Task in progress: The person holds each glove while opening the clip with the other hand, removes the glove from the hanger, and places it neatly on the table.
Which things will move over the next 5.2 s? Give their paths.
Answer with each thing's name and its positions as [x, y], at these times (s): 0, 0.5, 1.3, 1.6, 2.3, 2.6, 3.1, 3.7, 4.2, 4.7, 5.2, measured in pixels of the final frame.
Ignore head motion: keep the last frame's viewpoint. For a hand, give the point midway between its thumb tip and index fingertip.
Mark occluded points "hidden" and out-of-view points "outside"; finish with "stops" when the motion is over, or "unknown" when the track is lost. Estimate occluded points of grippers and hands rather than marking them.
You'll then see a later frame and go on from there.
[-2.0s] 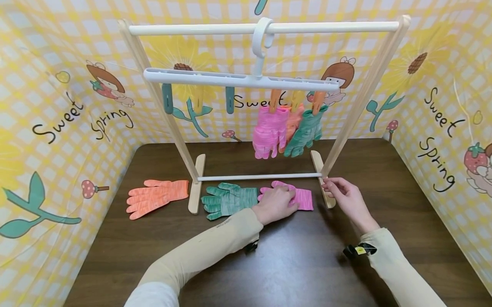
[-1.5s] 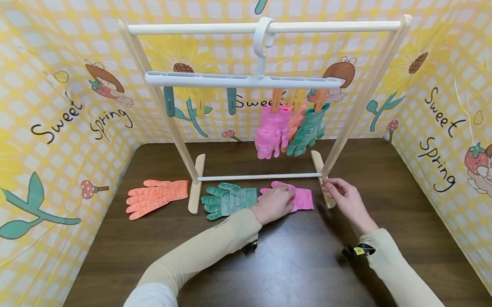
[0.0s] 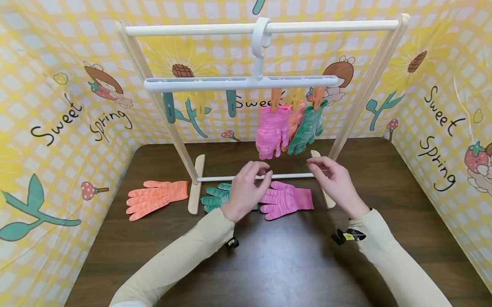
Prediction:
pink knit glove: [272, 131] [272, 131] [270, 131] [269, 132] [271, 138] [270, 139] [271, 139] [272, 142] [271, 157] [269, 168] [268, 178]
left hand: [261, 170] [254, 160] [257, 124] [262, 122] [259, 126] [259, 130] [261, 138] [261, 145] [261, 160] [260, 170] [258, 182]
right hand: [299, 163] [296, 145] [278, 108] [275, 102] [267, 102] [265, 98] [264, 98] [265, 96] [266, 97] [269, 100] [272, 107]

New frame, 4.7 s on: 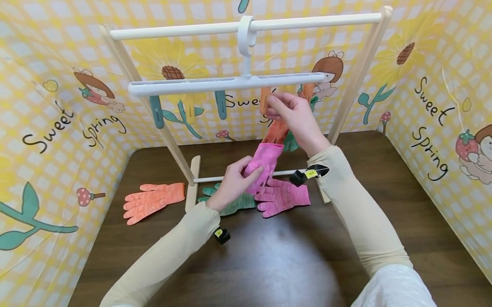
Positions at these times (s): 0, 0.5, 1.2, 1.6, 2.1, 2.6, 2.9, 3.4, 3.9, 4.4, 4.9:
pink knit glove: [262, 166] [262, 176] [280, 202] [290, 208] [297, 224] [295, 230] [296, 229] [295, 229] [289, 230] stops
left hand: [254, 169] [253, 180] [262, 205] [273, 214] [280, 227] [284, 232] [282, 235] [283, 235] [281, 208] [266, 174] [257, 134]
right hand: [260, 98] [262, 106] [278, 139] [291, 158] [299, 168] [301, 172] [301, 174] [298, 173] [296, 159] [295, 142] [290, 116]

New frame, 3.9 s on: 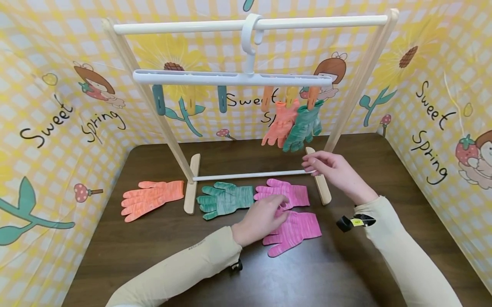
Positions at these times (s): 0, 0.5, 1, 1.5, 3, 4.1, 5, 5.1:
orange knit glove: [281, 125] [281, 125] [281, 125] [282, 123] [280, 139] [278, 142] [272, 154] [269, 158]
left hand: [281, 209] [267, 174] [259, 133] [272, 114] [268, 116] [269, 127] [261, 144] [258, 146]
right hand: [297, 160] [297, 143] [293, 117] [287, 103] [279, 98] [271, 97] [279, 93] [279, 93]

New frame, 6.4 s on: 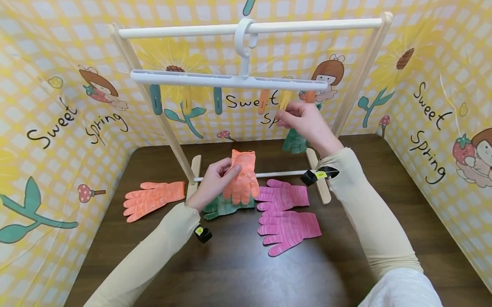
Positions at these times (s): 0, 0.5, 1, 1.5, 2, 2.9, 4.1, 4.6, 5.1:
orange knit glove: [241, 177] [236, 180] [222, 183] [202, 186] [184, 190] [164, 203] [159, 222] [158, 223] [147, 227]
left hand: [229, 171] [221, 174] [212, 174] [192, 179] [172, 186] [151, 208] [164, 220] [162, 219] [180, 207]
right hand: [268, 115] [271, 120] [273, 134] [279, 150] [285, 160] [292, 168] [294, 173] [292, 172] [294, 162]

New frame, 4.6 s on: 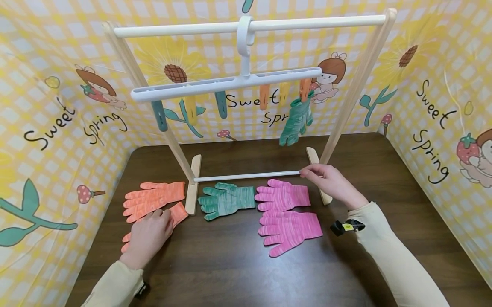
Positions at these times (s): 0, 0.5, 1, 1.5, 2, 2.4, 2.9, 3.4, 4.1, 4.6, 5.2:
orange knit glove: [158, 225] [145, 229] stops
green knit glove: [297, 120] [297, 120] [297, 120] [297, 120] [297, 120] [297, 120] [297, 120] [297, 120] [283, 111] [282, 117] [282, 120]
left hand: [162, 220] [180, 208] [196, 199] [215, 187] [233, 174] [246, 159] [257, 139] [267, 122] [276, 110] stops
right hand: [293, 172] [295, 162] [297, 152] [298, 140] [300, 127] [297, 117] [293, 99] [293, 81] [283, 77] stops

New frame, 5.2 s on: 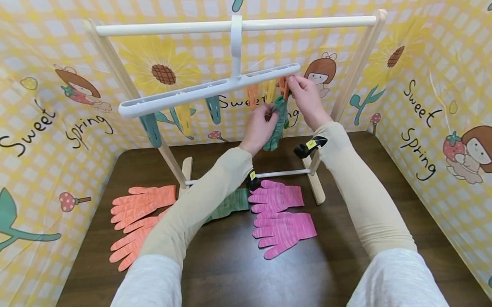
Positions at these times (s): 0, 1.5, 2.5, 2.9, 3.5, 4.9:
green knit glove: [277, 123] [266, 139] [257, 150] [246, 159] [238, 180] [228, 236]
left hand: [269, 111] [257, 128] [245, 139] [235, 144] [225, 165] [231, 221]
right hand: [276, 80] [277, 82] [280, 87] [277, 108] [280, 143] [285, 184]

